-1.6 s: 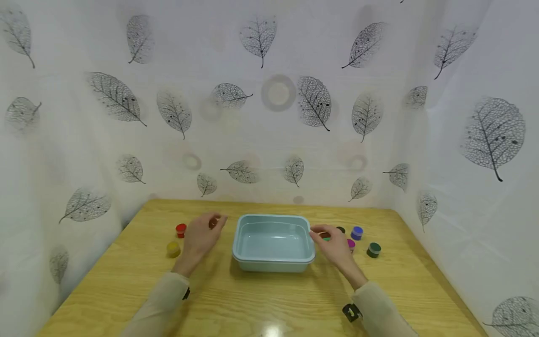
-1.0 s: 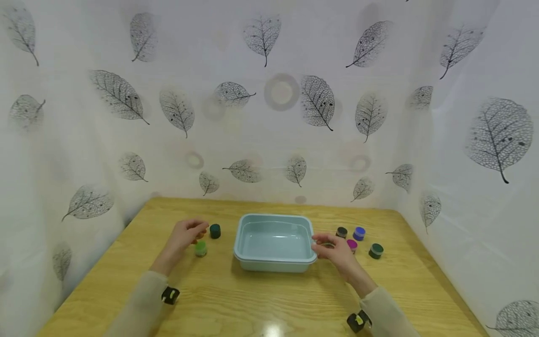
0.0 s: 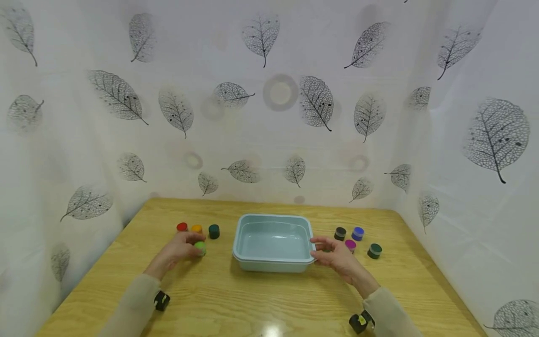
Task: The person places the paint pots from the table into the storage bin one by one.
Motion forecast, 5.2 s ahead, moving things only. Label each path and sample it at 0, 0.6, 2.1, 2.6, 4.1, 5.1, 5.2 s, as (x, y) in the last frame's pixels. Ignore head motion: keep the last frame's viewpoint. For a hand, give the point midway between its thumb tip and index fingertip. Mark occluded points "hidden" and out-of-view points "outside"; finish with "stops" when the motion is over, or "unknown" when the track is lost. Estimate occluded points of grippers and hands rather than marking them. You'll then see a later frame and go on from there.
lime green paint pot: (200, 248) (203, 246) (240, 225) (249, 225) (284, 231) (287, 235) (288, 235)
left hand: (202, 246) (205, 245) (242, 224) (250, 224) (286, 234) stops

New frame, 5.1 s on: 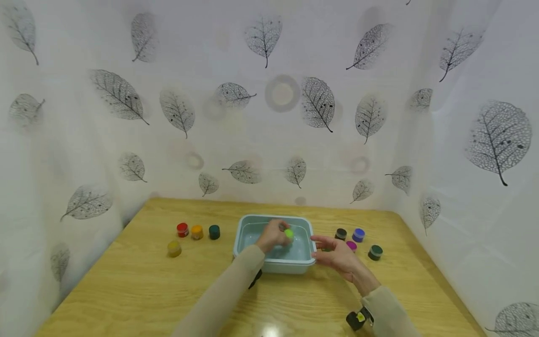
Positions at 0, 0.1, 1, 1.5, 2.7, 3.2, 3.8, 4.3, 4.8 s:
left hand: (289, 239) (288, 239) (292, 240) (290, 240) (289, 234) (281, 231) (254, 220) (229, 226) (210, 232)

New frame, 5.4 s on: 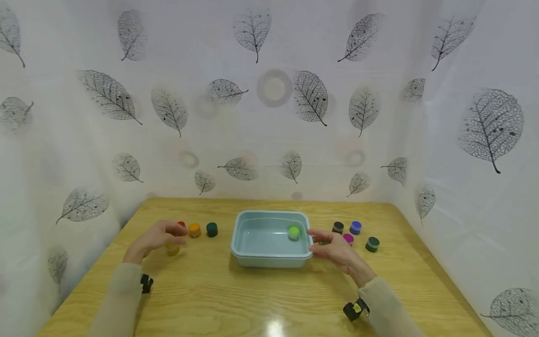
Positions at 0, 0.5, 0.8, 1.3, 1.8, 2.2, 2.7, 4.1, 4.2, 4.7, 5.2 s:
mustard yellow paint pot: (173, 249) (173, 249) (174, 246) (182, 241) (187, 235) (191, 228) (203, 226) (238, 216) (240, 216) (254, 221) (268, 226)
left hand: (186, 237) (178, 246) (178, 248) (185, 241) (189, 234) (192, 229) (204, 224) (240, 216) (241, 216) (257, 221) (271, 227)

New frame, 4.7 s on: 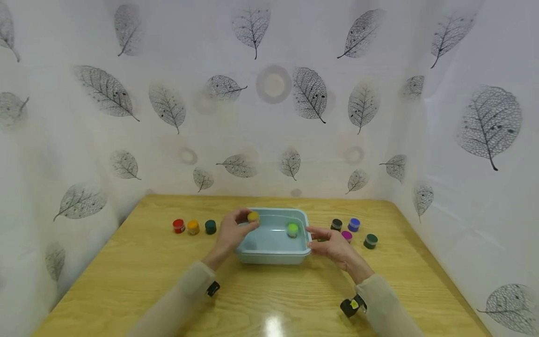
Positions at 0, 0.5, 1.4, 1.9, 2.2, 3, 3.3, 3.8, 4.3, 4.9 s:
mustard yellow paint pot: (253, 218) (266, 223) (282, 231) (289, 238) (289, 238) stops
left hand: (256, 219) (270, 224) (284, 232) (290, 240) (291, 241) (290, 240) (289, 240) (290, 240) (289, 231) (279, 219)

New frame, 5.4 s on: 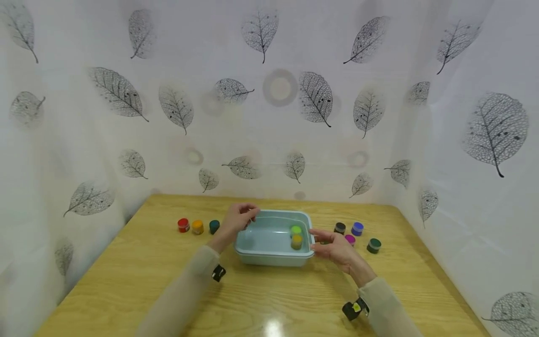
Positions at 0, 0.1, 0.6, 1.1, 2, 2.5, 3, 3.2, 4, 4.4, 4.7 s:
dark teal paint pot: (214, 227) (214, 227) (214, 227) (214, 227) (218, 229) (218, 231) (221, 229) (222, 222) (236, 211) (246, 214) (253, 217)
left hand: (259, 210) (254, 210) (237, 213) (222, 214) (219, 226) (220, 230) (222, 228) (224, 222) (239, 211) (250, 214) (255, 216)

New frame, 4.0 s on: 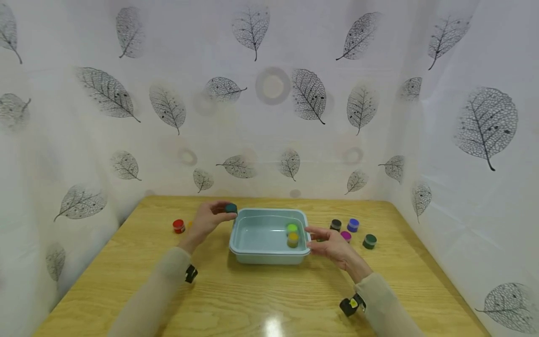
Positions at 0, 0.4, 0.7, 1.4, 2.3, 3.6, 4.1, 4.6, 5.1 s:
dark teal paint pot: (231, 211) (241, 214) (248, 216) (265, 221) (276, 224) (277, 231) stops
left hand: (234, 210) (245, 214) (251, 215) (268, 221) (279, 225) (279, 232) (279, 230) (279, 229) (280, 223)

